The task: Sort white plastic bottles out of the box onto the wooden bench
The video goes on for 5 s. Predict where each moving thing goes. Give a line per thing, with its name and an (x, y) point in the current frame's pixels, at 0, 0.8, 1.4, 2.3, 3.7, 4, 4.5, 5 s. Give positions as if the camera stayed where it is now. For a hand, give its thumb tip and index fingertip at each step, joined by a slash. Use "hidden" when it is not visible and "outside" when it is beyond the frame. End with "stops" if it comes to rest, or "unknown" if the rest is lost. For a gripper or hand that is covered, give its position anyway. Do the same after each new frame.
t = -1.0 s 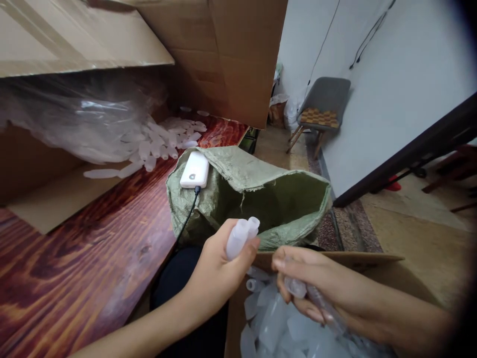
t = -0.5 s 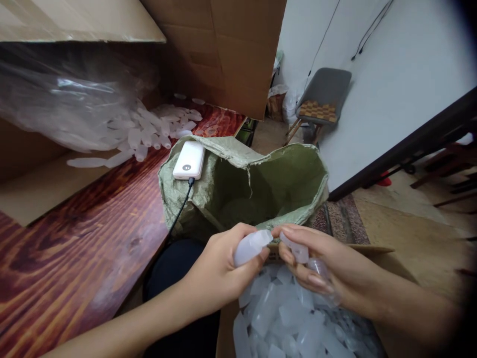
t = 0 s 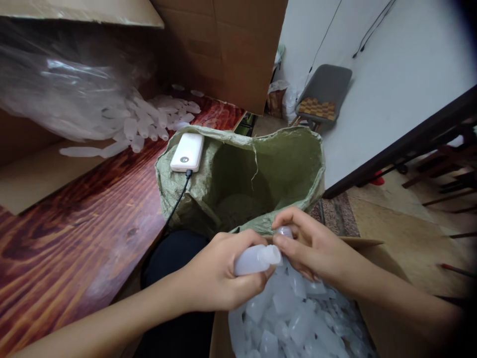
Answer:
pair of white plastic bottles: (255, 261) (243, 236) (240, 235) (250, 254) (261, 235) (266, 246) (268, 258) (270, 261)
handful of clear plastic caps: (285, 236) (279, 252) (279, 263) (278, 278) (293, 230) (288, 238) (284, 258) hidden
left hand: (266, 274)/(269, 264) (265, 236)/(257, 255) (257, 241)/(243, 251) (263, 251)/(245, 262) (278, 248)/(262, 247) (285, 255)/(272, 254) (270, 232)/(253, 261) (271, 234)/(250, 261)
right hand: (272, 238)/(275, 233) (283, 260)/(265, 248) (282, 289)/(262, 248) (269, 283)/(270, 287) (284, 233)/(279, 224) (280, 242)/(277, 236) (283, 263)/(278, 263) (306, 311)/(272, 253)

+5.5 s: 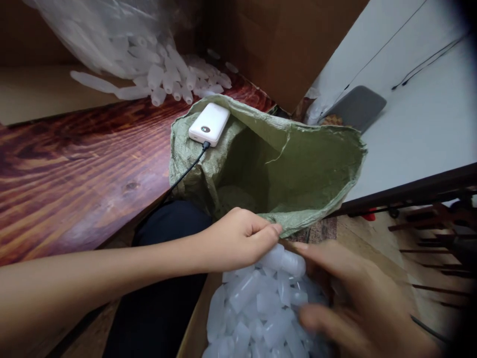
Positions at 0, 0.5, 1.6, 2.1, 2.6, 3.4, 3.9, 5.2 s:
pair of white plastic bottles: (277, 260) (285, 254) hidden hidden hidden hidden hidden hidden
handful of clear plastic caps: hidden hidden (355, 283) (363, 304) (328, 319) (284, 296) (288, 273) hidden
white plastic bottle: hidden hidden hidden hidden hidden (247, 281) (250, 262) (249, 283)
white plastic bottle: hidden hidden hidden hidden hidden (219, 242) (207, 228) (212, 234)
left hand: (285, 228)/(255, 249) (287, 239)/(262, 253) outside/(251, 304) outside outside/(262, 344) (257, 290)/(236, 278) (248, 252)/(225, 256) (250, 248)/(221, 261)
right hand: (295, 293)/(287, 247) (285, 250)/(280, 267) (320, 208)/(324, 234) (322, 223)/(324, 249) (286, 278)/(296, 280) (257, 266)/(261, 288) (269, 274)/(252, 243) (269, 315)/(268, 282)

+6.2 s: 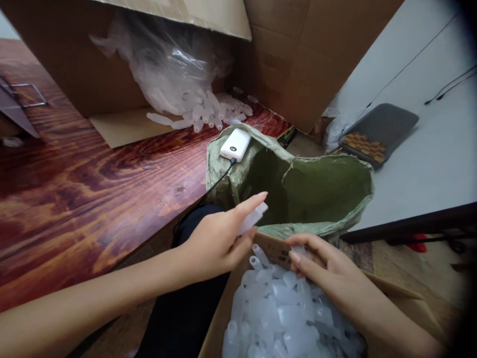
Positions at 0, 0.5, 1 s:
white plastic bottle: (250, 219) (267, 269) (275, 292)
left hand: (250, 232)/(262, 199) (280, 280)/(271, 275) (281, 267)/(249, 283)
right hand: (290, 249)/(286, 245) (296, 278)/(285, 263) (308, 322)/(284, 275)

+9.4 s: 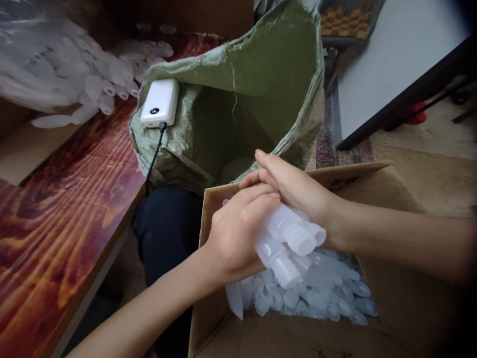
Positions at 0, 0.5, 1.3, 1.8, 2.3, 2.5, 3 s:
bunch of white plastic bottles: (287, 242) (298, 258) (219, 184) (233, 186) (225, 183) (219, 183) (199, 188)
handful of clear plastic caps: hidden hidden hidden hidden (256, 286) (248, 277) (259, 170)
left hand: (292, 233)/(291, 206) (295, 234)/(303, 213) (242, 188)/(234, 169) (255, 197)/(227, 176) (244, 198)/(218, 173) (238, 196)/(212, 174) (224, 195)/(190, 169)
right hand: (251, 151)/(246, 188) (257, 143)/(251, 183) (285, 295)/(273, 294) (285, 301)/(271, 291) (257, 303)/(247, 299) (242, 303)/(241, 298) (231, 188)/(230, 175)

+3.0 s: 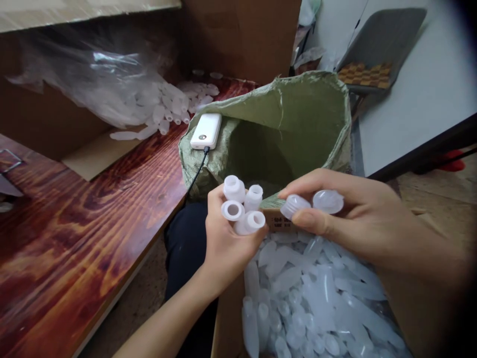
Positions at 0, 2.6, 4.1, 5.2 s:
bunch of white plastic bottles: (241, 208) (281, 247) (264, 221) (277, 227)
handful of clear plastic caps: (312, 205) hidden (325, 200) (310, 218)
left hand: (261, 218)/(237, 191) (262, 229)/(271, 213) (265, 225)/(257, 202) (257, 225)/(268, 203)

